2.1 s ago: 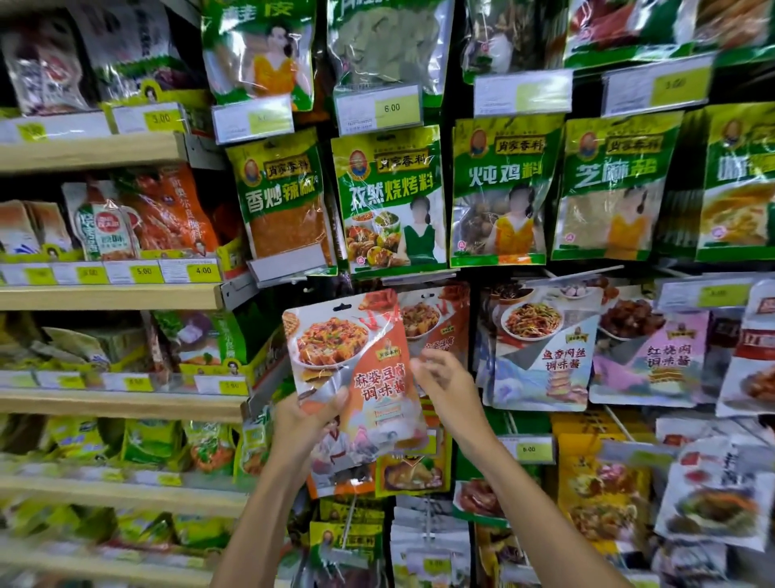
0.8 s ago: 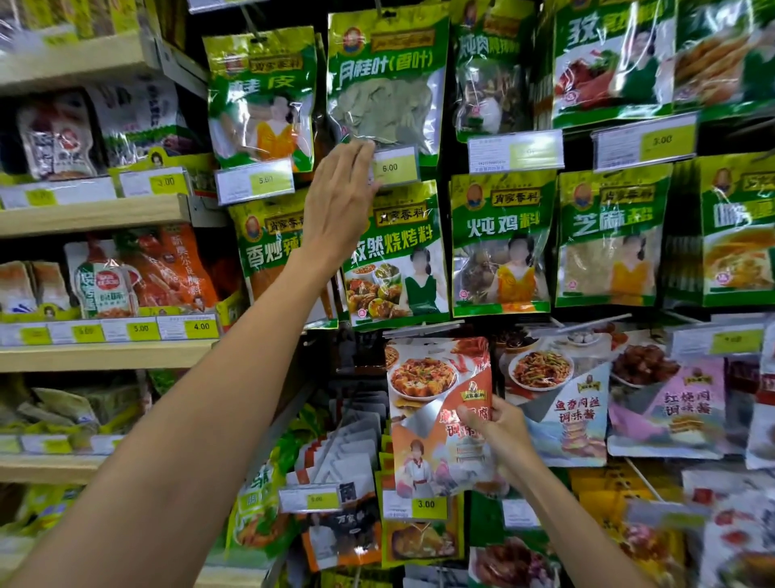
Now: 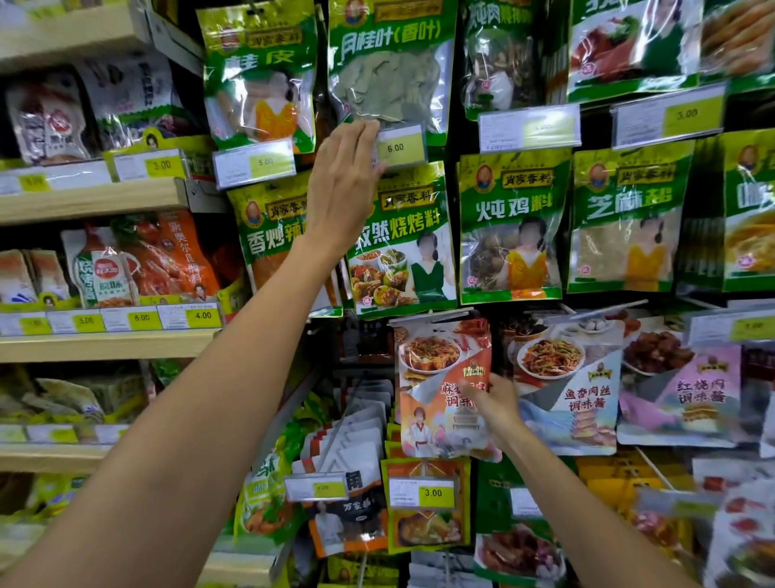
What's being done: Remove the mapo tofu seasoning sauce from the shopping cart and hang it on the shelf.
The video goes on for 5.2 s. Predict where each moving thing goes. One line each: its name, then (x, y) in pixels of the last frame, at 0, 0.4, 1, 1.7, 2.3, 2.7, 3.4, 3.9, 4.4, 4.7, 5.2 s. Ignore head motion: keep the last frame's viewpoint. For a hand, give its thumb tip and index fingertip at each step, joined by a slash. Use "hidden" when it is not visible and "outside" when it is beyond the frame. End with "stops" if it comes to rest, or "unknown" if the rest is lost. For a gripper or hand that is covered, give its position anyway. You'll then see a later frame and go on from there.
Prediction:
orange mapo tofu sauce packet: (446, 388) (444, 382) (449, 366) stops
orange mapo tofu sauce packet: hidden hidden hidden outside outside outside outside outside outside outside (772, 538)
left hand: (383, 161)/(366, 121) (383, 161)/(370, 121) (538, 414)/(537, 404) outside outside outside outside outside outside outside outside/(705, 528)
right hand: (455, 382)/(459, 383) (460, 370)/(461, 382) (624, 487)/(609, 485) unknown

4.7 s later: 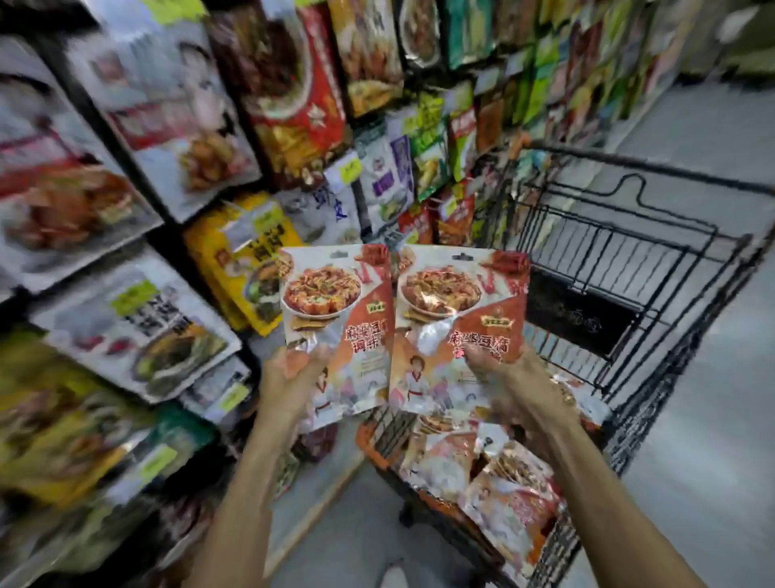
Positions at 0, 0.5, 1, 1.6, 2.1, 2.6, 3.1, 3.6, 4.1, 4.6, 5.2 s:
orange mapo tofu sauce packet: (458, 330) outside hidden hidden outside hidden hidden hidden hidden hidden hidden
right hand: (464, 346)/(467, 353) outside outside outside outside outside unknown

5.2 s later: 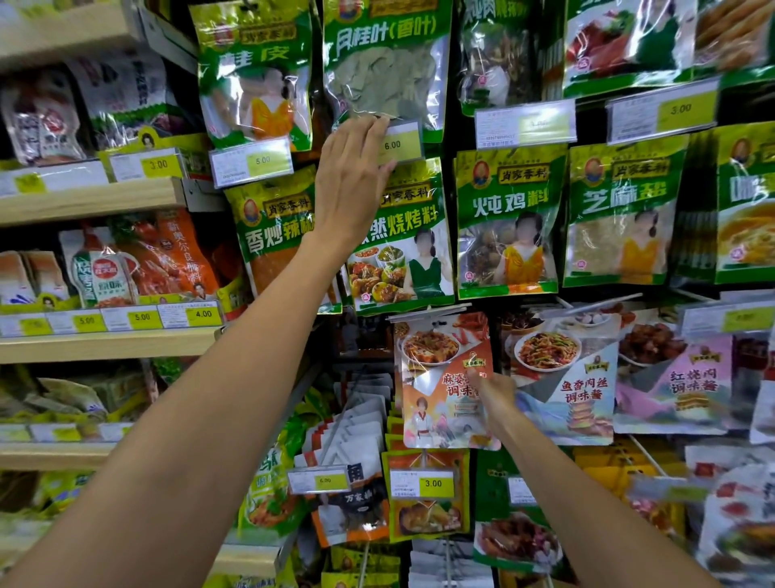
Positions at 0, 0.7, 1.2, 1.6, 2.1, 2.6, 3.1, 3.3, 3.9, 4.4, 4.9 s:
orange mapo tofu sauce packet: (446, 381) (474, 389) hidden hidden hidden hidden hidden hidden hidden hidden hidden
orange mapo tofu sauce packet: hidden hidden hidden hidden hidden outside outside outside hidden outside (746, 485)
orange mapo tofu sauce packet: hidden hidden outside outside outside outside outside outside outside outside (566, 461)
left hand: (392, 158)/(378, 116) (474, 293)/(471, 276) outside outside outside outside outside outside outside outside (536, 443)/(519, 490)
right hand: (467, 370)/(469, 382) (601, 436)/(585, 423) unknown

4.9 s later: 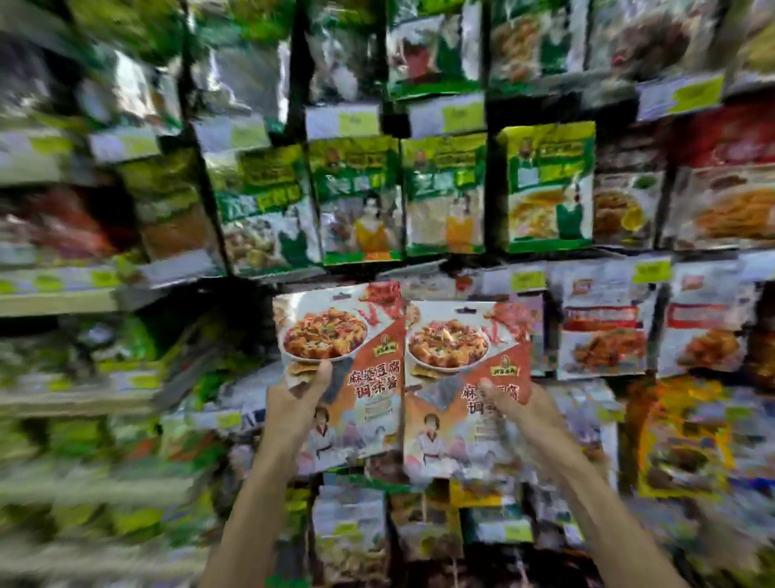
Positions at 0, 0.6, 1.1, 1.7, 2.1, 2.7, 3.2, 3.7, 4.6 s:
orange mapo tofu sauce packet: (466, 388) (302, 352) (312, 345) (313, 288) (313, 288) (313, 288) hidden hidden hidden
orange mapo tofu sauce packet: (343, 373) (190, 361) (205, 358) (238, 365) (278, 362) (304, 357) (307, 350) (317, 338) (325, 339)
left hand: (333, 365)/(323, 399) (181, 350)/(171, 381) (196, 348)/(199, 371) (232, 357)/(231, 381) (262, 334)/(257, 367) (241, 146)/(226, 107) (246, 146)/(230, 110) (247, 149)/(230, 114) (416, 435)/(423, 424)
right hand: (483, 384)/(476, 387) (317, 342)/(319, 344) (328, 334)/(332, 337) (345, 350)/(356, 345) (307, 351)/(314, 354) (326, 346)/(328, 348) (329, 339)/(334, 342) (344, 327)/(342, 335) (536, 520)/(530, 513)

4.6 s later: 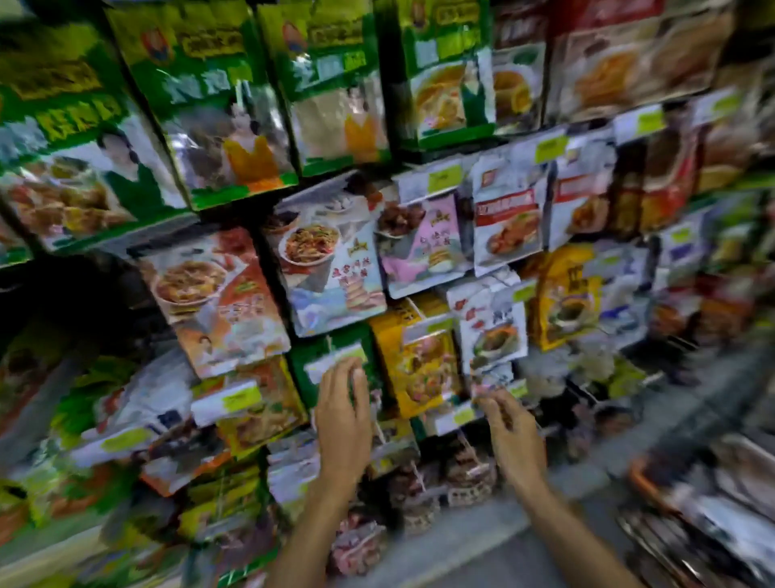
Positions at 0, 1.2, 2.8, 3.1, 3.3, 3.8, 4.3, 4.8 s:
orange mapo tofu sauce packet: hidden outside hidden outside outside outside (741, 278) (367, 291)
orange mapo tofu sauce packet: hidden outside hidden outside outside outside (604, 267) (201, 329)
left hand: (361, 372)/(364, 359) (738, 490)/(732, 502) unknown
right hand: (486, 402)/(478, 399) outside unknown

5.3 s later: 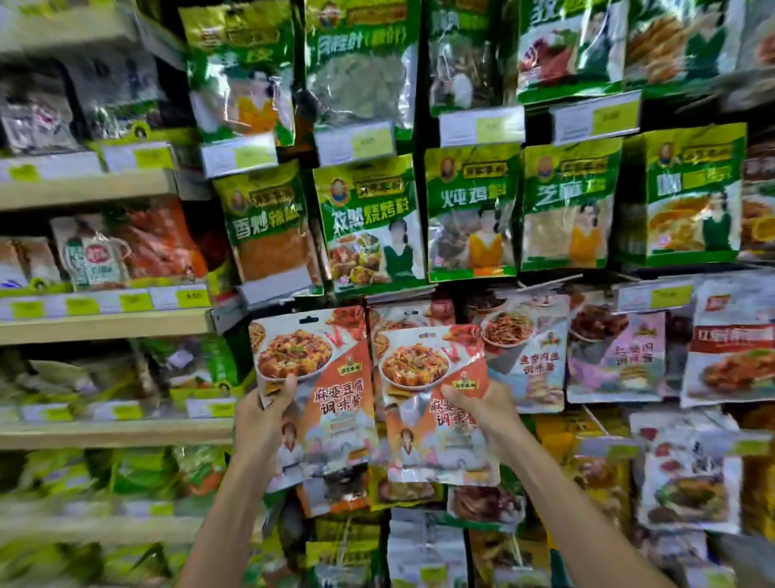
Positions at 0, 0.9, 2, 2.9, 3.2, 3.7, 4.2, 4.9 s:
orange mapo tofu sauce packet: (436, 402) (421, 370) (416, 307) (416, 307) (416, 307) hidden hidden hidden
orange mapo tofu sauce packet: (315, 394) (330, 391) (411, 390) (419, 390) (420, 370) (419, 368) (416, 374) (416, 374)
left hand: (295, 377)/(294, 406) (309, 373)/(305, 398) (316, 313)/(322, 319) (359, 152)/(345, 115) (359, 151)/(343, 112) (361, 149)/(344, 112) (369, 167)/(357, 135) (742, 582)/outside
right hand: (439, 386)/(444, 386) (421, 355)/(434, 347) (422, 354)/(425, 362) (430, 354)/(433, 365) (434, 339)/(435, 353) (432, 335)/(434, 350) (453, 346)/(460, 335) outside

